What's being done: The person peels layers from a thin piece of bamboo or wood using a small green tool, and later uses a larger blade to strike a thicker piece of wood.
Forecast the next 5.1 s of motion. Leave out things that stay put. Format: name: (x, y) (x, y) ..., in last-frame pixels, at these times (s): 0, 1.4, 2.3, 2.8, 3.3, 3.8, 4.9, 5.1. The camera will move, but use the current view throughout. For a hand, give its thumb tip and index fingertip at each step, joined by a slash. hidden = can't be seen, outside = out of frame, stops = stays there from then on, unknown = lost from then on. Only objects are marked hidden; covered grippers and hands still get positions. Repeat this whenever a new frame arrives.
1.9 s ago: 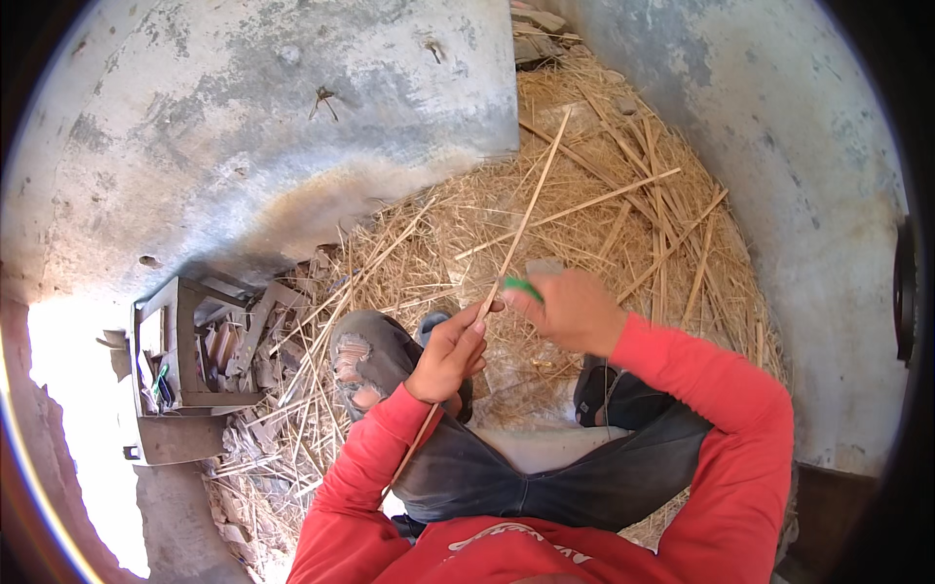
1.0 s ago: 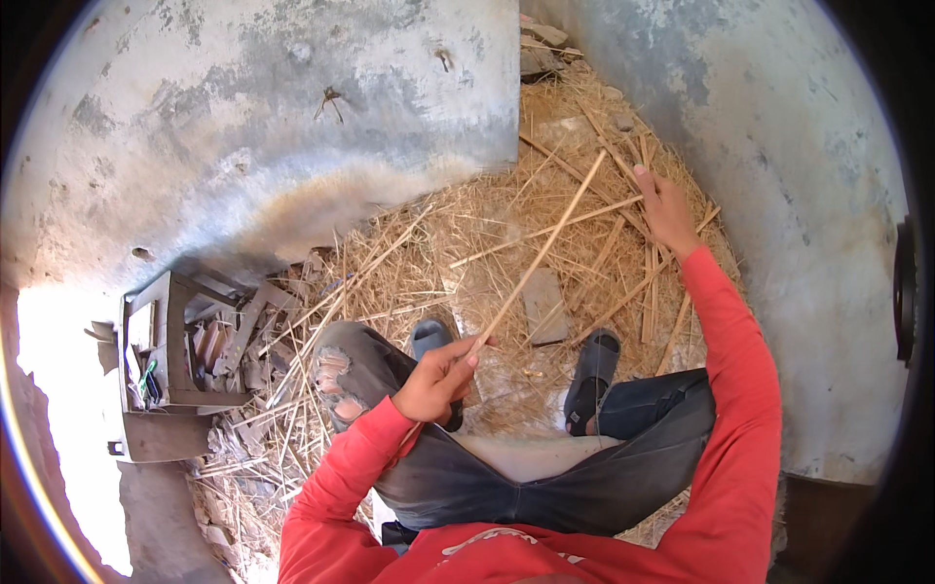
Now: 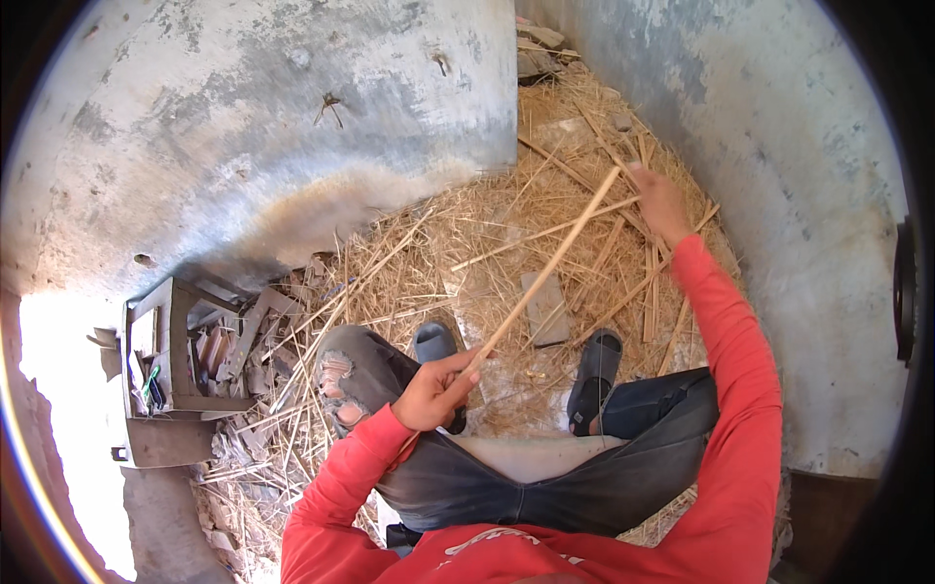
thin bamboo strip: (510, 318) (500, 295) (505, 284) (504, 285) (503, 283) (503, 278) (495, 289) (489, 293)
green utility knife: hidden (542, 235) (510, 298) (513, 294) (507, 295) (501, 301) (511, 317) (514, 305)
left hand: (477, 372)/(490, 345) (475, 350)/(494, 330) (481, 336)/(499, 314) (484, 333)/(500, 310) (482, 331)/(497, 304) (485, 332)/(495, 302) (489, 332)/(485, 301) (485, 329)/(481, 303)
right hand: (630, 170)/(631, 179) (554, 226)/(568, 244) (508, 297)/(521, 304) (510, 301)/(518, 305) (506, 302)/(508, 305) (506, 294)/(519, 332) (499, 324)/(517, 328) (502, 308)/(521, 304)

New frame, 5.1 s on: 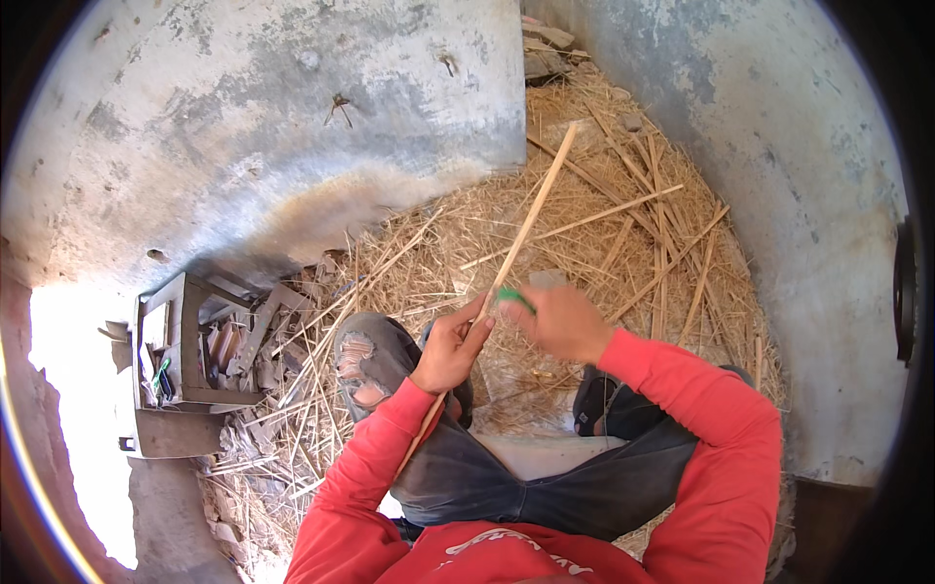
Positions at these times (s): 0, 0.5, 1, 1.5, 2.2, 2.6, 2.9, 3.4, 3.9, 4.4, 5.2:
thin bamboo strip: (495, 288) (520, 314) (535, 292) (578, 388) (517, 452) (519, 447) (518, 445) (518, 446) (559, 419) (573, 417) (569, 418)
green utility knife: (519, 299) (587, 233) (647, 170) (749, 282) (656, 398) (658, 383) (654, 381) (596, 421) (592, 408) (633, 403) (617, 398)
left hand: (490, 323)/(487, 297) (490, 369)/(500, 339) (504, 360)/(521, 328) (508, 435)/(520, 402) (465, 479)/(464, 467) (465, 476)/(464, 463) (463, 475)/(462, 461) (477, 471)/(475, 459) (546, 437)/(541, 425) (543, 445)/(546, 431) (543, 455)/(542, 436)
right hand: (507, 301)/(526, 299) (659, 170)/(661, 181) (630, 166)/(633, 169) (740, 247)/(729, 267) (660, 407)/(650, 406) (659, 388)/(653, 398) (657, 388)/(649, 400) (599, 426)/(597, 436) (595, 412)/(591, 414) (607, 407)/(608, 402) (593, 400)/(597, 398)

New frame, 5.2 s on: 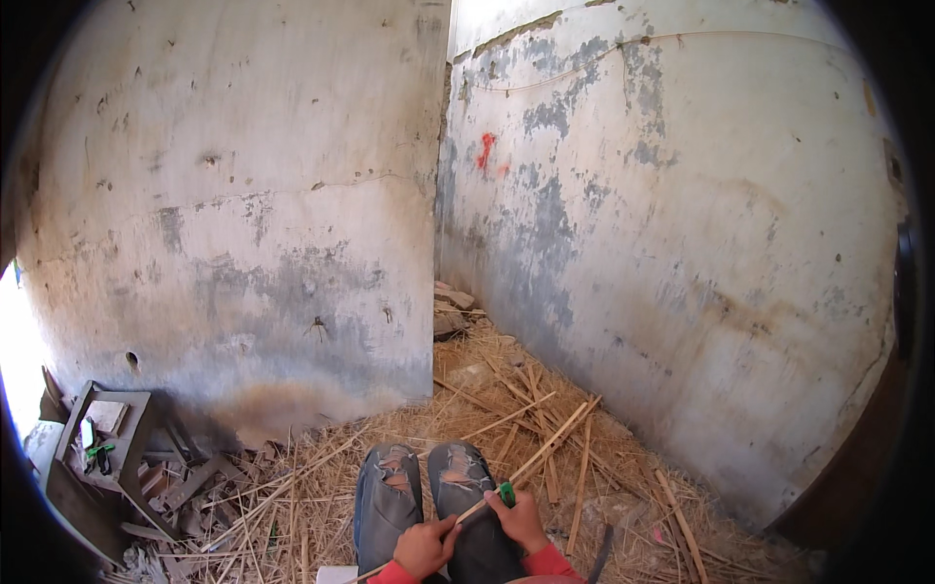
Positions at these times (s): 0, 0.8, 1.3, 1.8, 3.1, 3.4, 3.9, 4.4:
thin bamboo strip: (473, 510) (455, 527) (449, 532) (445, 534) (448, 527) (446, 529) (410, 555) (406, 560)
green utility knife: (507, 495) (518, 499) (532, 483) (489, 510) (504, 495) (485, 517) (510, 498) (534, 477)
left hand: (459, 529)/(456, 524) (446, 542)/(445, 535) (441, 543)/(441, 535) (447, 537)/(445, 534) (445, 534)/(443, 534) (447, 535)/(443, 532) (372, 577)/(371, 571) (364, 583)/(363, 579)
right hand: (488, 495)/(494, 503) (505, 495)/(507, 504) (527, 481)/(530, 495) (488, 507)/(486, 517) (507, 493)/(515, 509) (479, 517)/(496, 531) (531, 475)/(539, 495) (531, 479)/(529, 484)

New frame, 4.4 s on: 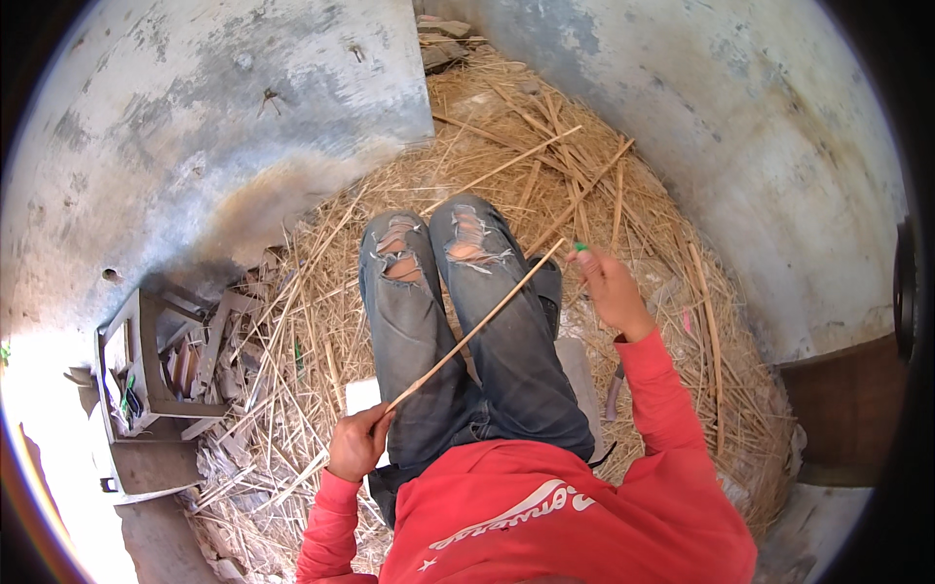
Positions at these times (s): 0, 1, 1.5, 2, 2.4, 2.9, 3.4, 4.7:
thin bamboo strip: (432, 371) (441, 366) (461, 342) (459, 346) (473, 333) (476, 329) (477, 326) (449, 344)
green utility knife: (581, 248) (514, 302) hidden hidden hidden (573, 259) (553, 264) (545, 258)
left hand: (391, 415)/(389, 409) (411, 407)/(406, 398) (444, 368)/(441, 354) (441, 374)/(444, 355) (461, 357)/(462, 340) (469, 345)/(467, 330) (464, 352)/(465, 332) (429, 375)/(427, 362)
right hand: (580, 254)/(574, 256) (512, 312)/(527, 317) (577, 243)/(580, 256) (580, 230)/(576, 237) (558, 251)/(559, 266) (576, 252)/(571, 269) (538, 264)/(545, 269) (550, 255)/(556, 251)

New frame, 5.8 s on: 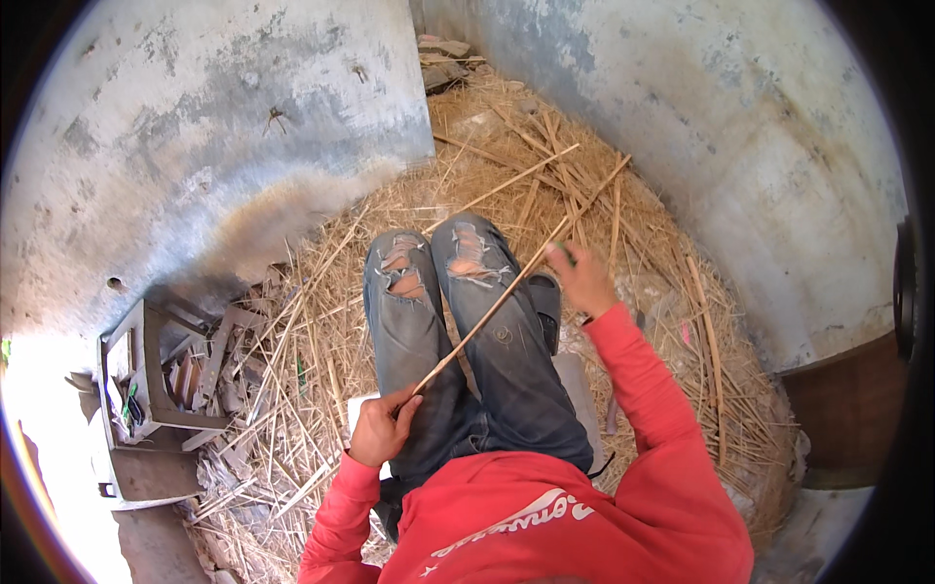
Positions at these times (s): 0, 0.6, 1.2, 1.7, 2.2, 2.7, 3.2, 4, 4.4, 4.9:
thin bamboo strip: (435, 371) (437, 364) (440, 361) (451, 357) (481, 329) (478, 327) (463, 327) (461, 324) (457, 321) (421, 300)
green utility knife: (564, 254) hidden hidden hidden hidden (522, 292) (507, 292) (503, 287) (501, 290) (522, 293)
left hand: (418, 401)/(416, 391) (411, 399)/(408, 388) (411, 398)/(407, 384) (439, 382)/(434, 370) (477, 342)/(474, 333) (471, 346)/(469, 321) (460, 346)/(454, 321) (459, 345)/(451, 318) (450, 345)/(446, 315) (418, 324)/(415, 312)
right hand: (541, 257)/(547, 258) (601, 226)/(586, 245) (555, 248)/(557, 259) (516, 284)/(521, 298) (513, 299)/(518, 313) (494, 293)/(502, 301) (477, 294)/(489, 304) (471, 290)/(484, 297) (470, 295)/(480, 301) (484, 292)/(490, 280)

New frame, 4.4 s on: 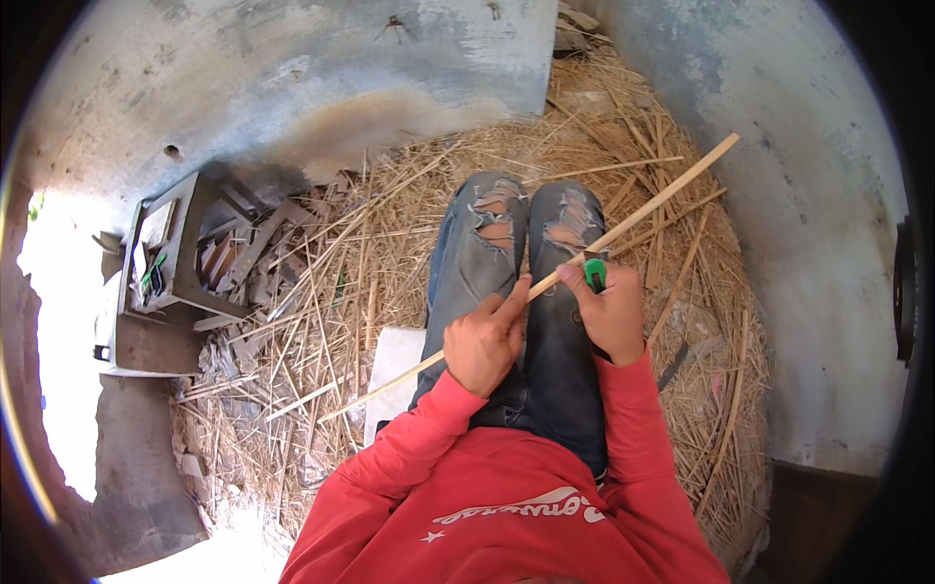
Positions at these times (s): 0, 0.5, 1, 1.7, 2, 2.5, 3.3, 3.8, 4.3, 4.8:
thin bamboo strip: (539, 288) (508, 253) (554, 272) (540, 265) (543, 273) (530, 271) (535, 277) (515, 263) (511, 236) (242, 37)
green utility knife: (595, 273) (611, 283) (610, 263) (584, 263) (574, 275) (558, 274) (562, 277) (621, 276) (656, 243) (631, 392)
left hand: (521, 309)/(529, 278) (497, 276)/(497, 263) (530, 297)/(542, 287) (519, 296)/(537, 271) (525, 299)/(548, 288) (510, 299)/(533, 289) (511, 310)/(541, 310) (499, 301)/(517, 282) (480, 286)/(487, 257) (211, 10)/outside
right hand: (563, 266)/(568, 276) (578, 269)/(585, 259) (580, 246)/(571, 248) (580, 267)/(576, 282) (561, 274)/(586, 279) (542, 277)/(576, 281) (566, 257)/(585, 272) (587, 268)/(596, 256) (634, 224)/(632, 219) (663, 392)/(684, 394)

